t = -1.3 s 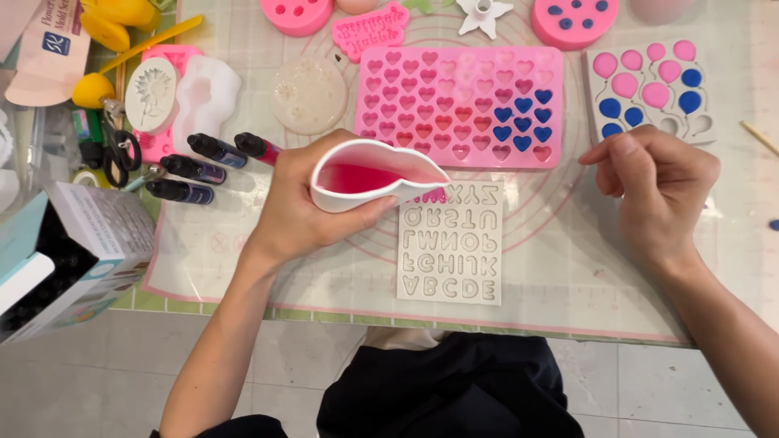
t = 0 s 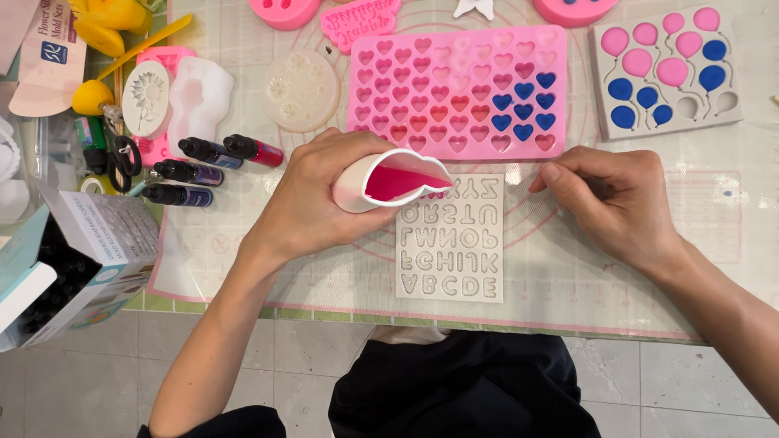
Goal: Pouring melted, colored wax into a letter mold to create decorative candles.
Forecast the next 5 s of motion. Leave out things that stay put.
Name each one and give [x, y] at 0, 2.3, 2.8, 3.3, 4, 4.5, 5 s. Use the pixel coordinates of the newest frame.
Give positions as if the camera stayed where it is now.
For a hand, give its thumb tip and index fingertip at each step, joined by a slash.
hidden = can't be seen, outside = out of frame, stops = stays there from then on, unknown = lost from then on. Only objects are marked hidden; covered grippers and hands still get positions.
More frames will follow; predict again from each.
white silicone pouring cup: [387, 181] [383, 177] [382, 182] [380, 173] [392, 174] [398, 173] [403, 176]
left hand: [399, 211]/[398, 159] [393, 209]/[392, 157] [389, 217]/[395, 160] [398, 203]/[395, 157] [408, 208]/[412, 161] [410, 209]/[415, 150] [407, 213]/[415, 152]

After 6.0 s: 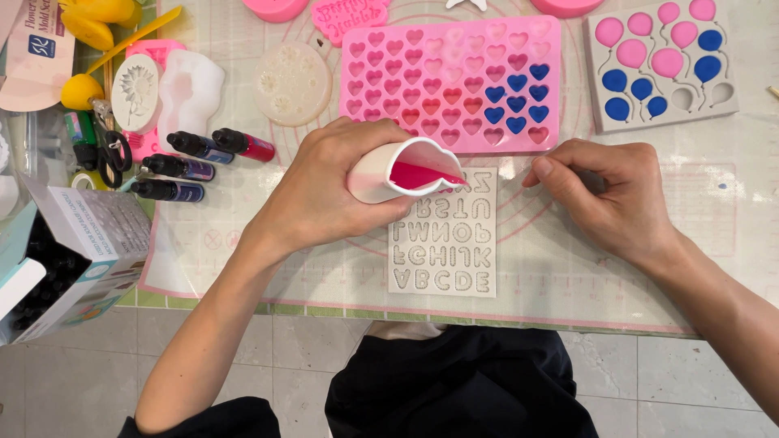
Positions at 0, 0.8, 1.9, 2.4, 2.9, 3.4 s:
white silicone pouring cup: [400, 172] [398, 163] [323, 149] [323, 151] [356, 150] [340, 157]
left hand: [408, 208]/[413, 148] [408, 202]/[413, 145] [354, 189]/[338, 121] [351, 191]/[338, 124] [373, 193]/[369, 138] [361, 203]/[359, 152]
right hand: [542, 164]/[533, 175] [542, 164]/[533, 175] [512, 193]/[482, 172] [513, 196]/[480, 178] [519, 175]/[531, 160] [553, 145]/[550, 150]

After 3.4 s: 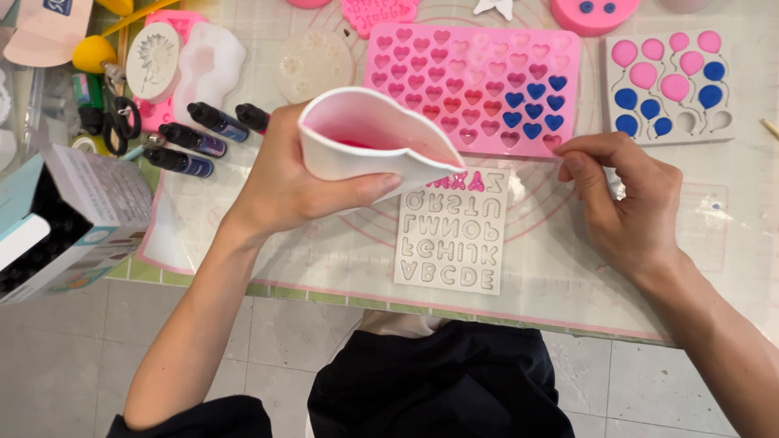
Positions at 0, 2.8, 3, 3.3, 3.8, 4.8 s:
white silicone pouring cup: [371, 142] [358, 190] stops
left hand: [389, 189]/[390, 140] [373, 221]/[373, 173] stops
right hand: [571, 152]/[567, 157] [523, 207]/[534, 210] stops

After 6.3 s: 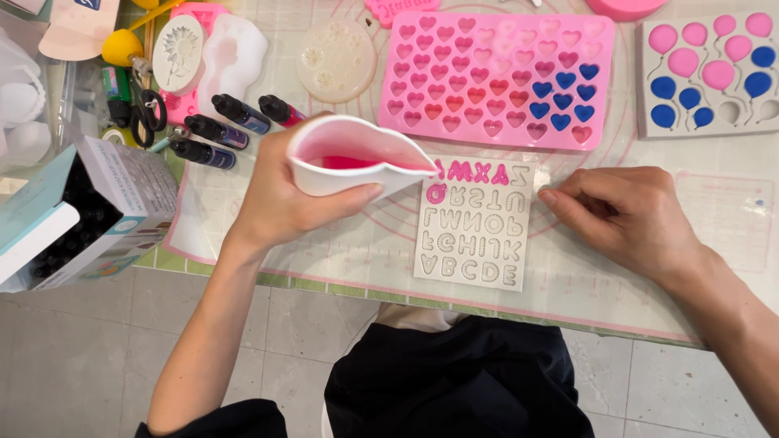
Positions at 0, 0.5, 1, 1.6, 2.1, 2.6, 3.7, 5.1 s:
white silicone pouring cup: [354, 159] [376, 168] [750, 226] [613, 248] [390, 218] [383, 227] stops
left hand: [374, 198]/[374, 154] [402, 216]/[389, 120] [691, 278]/[755, 136] [568, 297]/[618, 205] [403, 245]/[405, 194] [395, 247]/[399, 206] stops
right hand: [550, 197]/[562, 200] [624, 162]/[602, 152] [670, 180]/[628, 110] [602, 226]/[576, 154] [611, 224]/[613, 223] [584, 240]/[590, 244] [578, 235]/[583, 237] [574, 234]/[581, 234]

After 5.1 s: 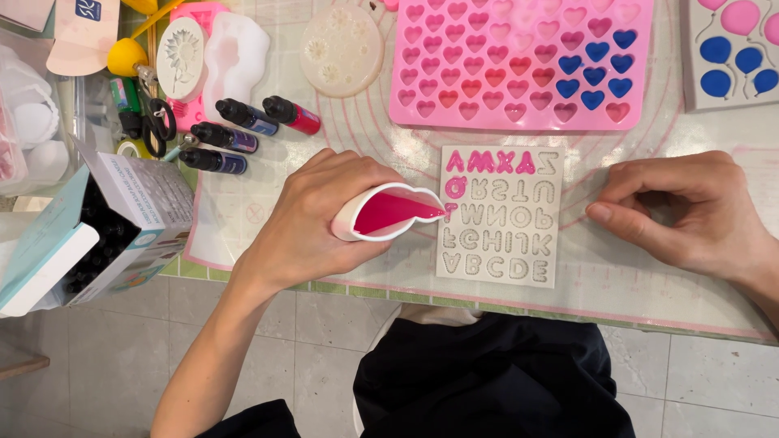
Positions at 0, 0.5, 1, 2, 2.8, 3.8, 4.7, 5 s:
white silicone pouring cup: [383, 213] [384, 216] [381, 213] [375, 221] [385, 231] [380, 224] [384, 233] [384, 234]
left hand: [400, 234]/[401, 193] [395, 238]/[399, 195] [396, 233]/[397, 190] [387, 246]/[393, 200] [391, 255]/[406, 211] [387, 248]/[400, 207] [390, 257]/[404, 212] [390, 258]/[404, 211]

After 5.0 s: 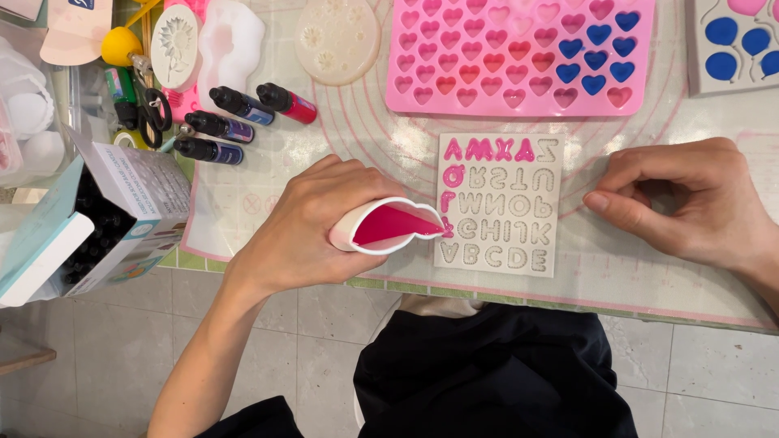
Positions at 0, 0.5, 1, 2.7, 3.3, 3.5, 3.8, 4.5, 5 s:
white silicone pouring cup: [382, 226] [371, 227] [381, 242] [388, 245] [389, 237] [387, 233] [373, 224] [383, 221] [392, 192]
left hand: [389, 251]/[403, 204] [381, 256]/[389, 208] [396, 265]/[400, 221] [403, 270]/[409, 222] [407, 260]/[412, 217] [401, 259]/[407, 214] [385, 256]/[389, 205] [394, 255]/[403, 199] [406, 223]/[407, 169]

